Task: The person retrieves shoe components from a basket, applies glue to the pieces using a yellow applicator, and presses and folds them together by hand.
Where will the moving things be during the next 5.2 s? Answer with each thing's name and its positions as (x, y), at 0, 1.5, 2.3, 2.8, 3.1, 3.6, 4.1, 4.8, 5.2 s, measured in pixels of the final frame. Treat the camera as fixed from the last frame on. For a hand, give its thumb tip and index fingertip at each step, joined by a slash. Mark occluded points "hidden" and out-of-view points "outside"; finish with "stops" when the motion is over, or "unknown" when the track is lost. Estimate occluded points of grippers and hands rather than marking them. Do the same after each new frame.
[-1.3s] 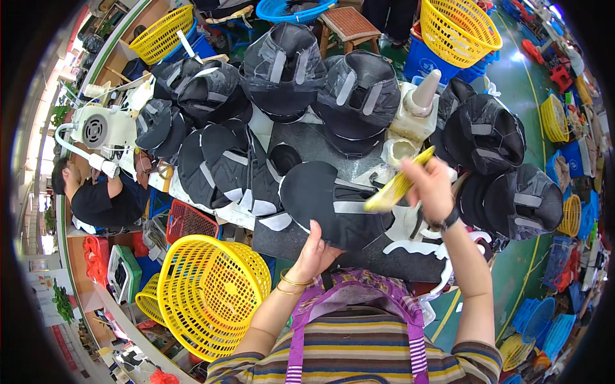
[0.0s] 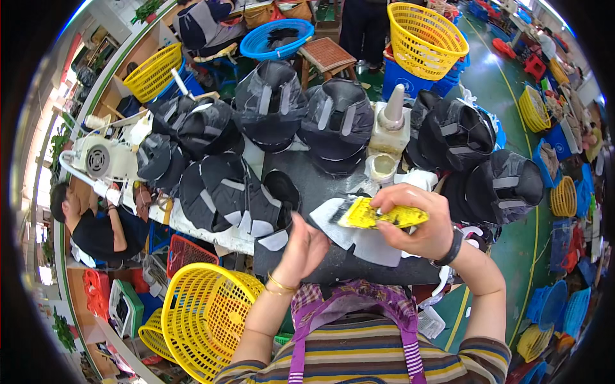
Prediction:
yellow glue brush: (380, 215) (362, 200) (364, 211) (394, 160) (338, 219) (323, 260) (373, 176) (353, 208) (348, 200)
black shoe upper with grey strips: (351, 230) (340, 231) (343, 246) (324, 243) (320, 245) (328, 222) (320, 243) (325, 243) (286, 239)
left hand: (311, 212)/(338, 203) (315, 215)/(347, 211) (311, 221)/(330, 223) (312, 259)/(318, 230) (318, 268)/(297, 236) (324, 243)/(324, 229) (304, 242)/(309, 238) (300, 243)/(310, 227) (268, 228)/(274, 211)
right hand: (381, 225)/(390, 210) (359, 203)/(371, 199) (367, 214)/(364, 204) (389, 158)/(395, 162) (333, 227)/(326, 215) (332, 245)/(335, 240) (369, 171)/(380, 173) (360, 210)/(355, 203) (364, 198)/(357, 189)

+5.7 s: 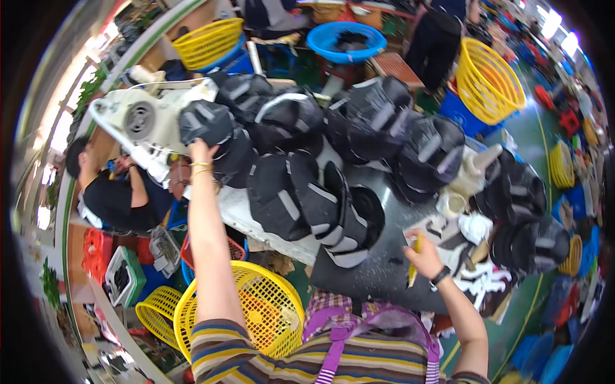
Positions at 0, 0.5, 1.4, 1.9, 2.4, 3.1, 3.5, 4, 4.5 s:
yellow glue brush: (414, 259) (388, 270) (408, 266) (450, 266) (468, 219) (450, 251) (451, 290) (468, 247) (472, 267)
black shoe upper with grey strips: (360, 223) (360, 223) (387, 228) (414, 242) (387, 236) (407, 239) (407, 241) (407, 241) (420, 244)
left hand: (198, 133)/(201, 134) (364, 242)/(368, 243) (383, 236)/(390, 231) (393, 237)/(406, 231) (381, 248)/(384, 239) (393, 253)/(412, 247) (388, 250)/(415, 242) (416, 283)/(417, 260) (403, 239)/(417, 226)
right hand: (405, 249)/(409, 236) (373, 255)/(376, 259) (400, 253)/(401, 243) (436, 262)/(446, 237) (470, 214)/(472, 213) (458, 237)/(456, 243) (449, 292)/(459, 283) (472, 248)/(475, 245) (469, 275)/(480, 265)

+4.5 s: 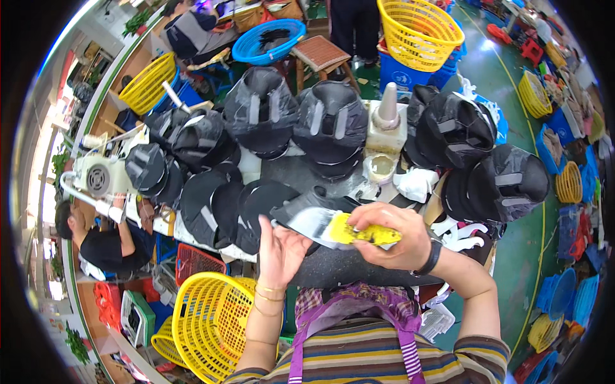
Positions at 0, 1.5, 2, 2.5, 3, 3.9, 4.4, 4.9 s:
yellow glue brush: (357, 231) (390, 232) (376, 214) (369, 204) (329, 251) (321, 188) (325, 248) (343, 233)
black shoe upper with grey strips: (312, 217) (339, 213) (331, 234) (338, 229) (324, 248) (176, 159) (138, 155) (141, 156)
black shoe upper with grey strips: (266, 206) (266, 206) (266, 206) (266, 206) (266, 206) (266, 206) (278, 215) (295, 201)
left hand: (282, 218)/(299, 200) (319, 214)/(335, 193) (328, 238)/(332, 218) (296, 225)/(322, 215) (286, 229)/(314, 225) (149, 177)/(158, 162) (132, 171)/(140, 179) (284, 248)/(279, 231)
right hand: (360, 241)/(365, 227) (387, 232)/(398, 223) (375, 203)/(383, 203) (383, 197)/(377, 194) (343, 256)/(337, 252) (329, 188)/(324, 182) (317, 260)/(320, 235) (321, 224)/(326, 221)

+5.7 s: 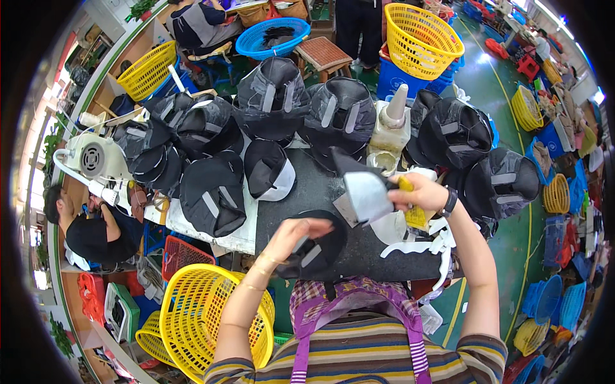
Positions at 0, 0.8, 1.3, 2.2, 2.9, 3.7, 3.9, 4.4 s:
yellow glue brush: (412, 204) (400, 207) (378, 170) (376, 207) (372, 210) (390, 173) (390, 184) (388, 206)
black shoe upper with grey strips: (363, 187) (328, 205) (329, 216) (318, 208) (330, 210) (332, 202) (325, 197) (322, 198)
black shoe upper with grey strips: (309, 245) (289, 233) stops
left hand: (307, 225)/(326, 220) (307, 216)/(311, 202) (318, 230)/(322, 217) (296, 224)/(332, 215) (328, 221)/(334, 207) (340, 226)/(335, 196) (323, 208)/(319, 183) (301, 203)/(323, 186)
right hand: (387, 200)/(390, 200) (392, 192)/(390, 182) (372, 172)/(383, 168) (381, 218)/(390, 205) (375, 209)/(382, 199) (390, 168)/(394, 168) (389, 180)/(396, 177) (389, 212)/(396, 202)

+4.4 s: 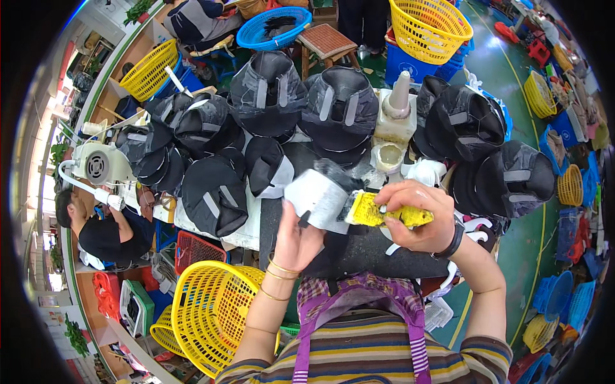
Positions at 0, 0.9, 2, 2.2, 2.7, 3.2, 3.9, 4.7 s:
yellow glue brush: (384, 212) (371, 189) (408, 154) (383, 181) (359, 227) (363, 220) (341, 206) (317, 158)
black shoe upper with grey strips: (322, 197) (339, 207) (325, 214) (334, 224) (344, 236) (333, 219) (312, 235) (274, 227)
left hand: (296, 205)/(320, 185) (305, 192)/(333, 190) (310, 223)/(308, 211) (313, 223)/(315, 215) (320, 233)/(329, 216) (298, 241)/(312, 220) (268, 253)/(282, 217) (232, 228)/(235, 197)
right hand: (387, 218)/(393, 208) (372, 189)/(373, 183) (406, 146)/(415, 155) (387, 170)/(392, 175) (365, 222)/(362, 218) (386, 218)/(378, 212) (335, 176)/(356, 177) (325, 151)/(325, 148)

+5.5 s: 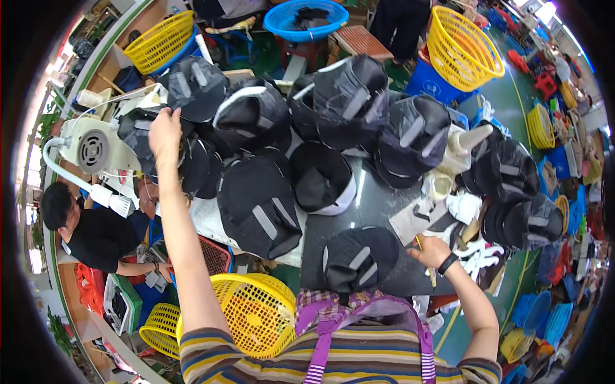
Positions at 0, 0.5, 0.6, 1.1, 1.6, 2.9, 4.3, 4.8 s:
yellow glue brush: (426, 261) (400, 258) (394, 264) (453, 274) (471, 279) (463, 253) (426, 232) (456, 251)
black shoe upper with grey strips: (322, 179) (340, 204) (362, 229) (400, 240) (420, 222) (391, 231) (382, 237) (373, 237)
left hand: (179, 115)/(173, 120) (356, 205)/(344, 191) (365, 220)/(358, 205) (411, 241)/(415, 224) (447, 254)/(469, 219) (338, 208)/(337, 198) (362, 258)/(391, 246) (345, 269)/(385, 243)
right hand: (406, 252)/(415, 245) (385, 241)/(382, 227) (388, 239)/(382, 219) (451, 241)/(440, 244) (464, 240)/(446, 223) (456, 224)/(449, 228) (431, 235)/(431, 233) (459, 255)/(464, 249)

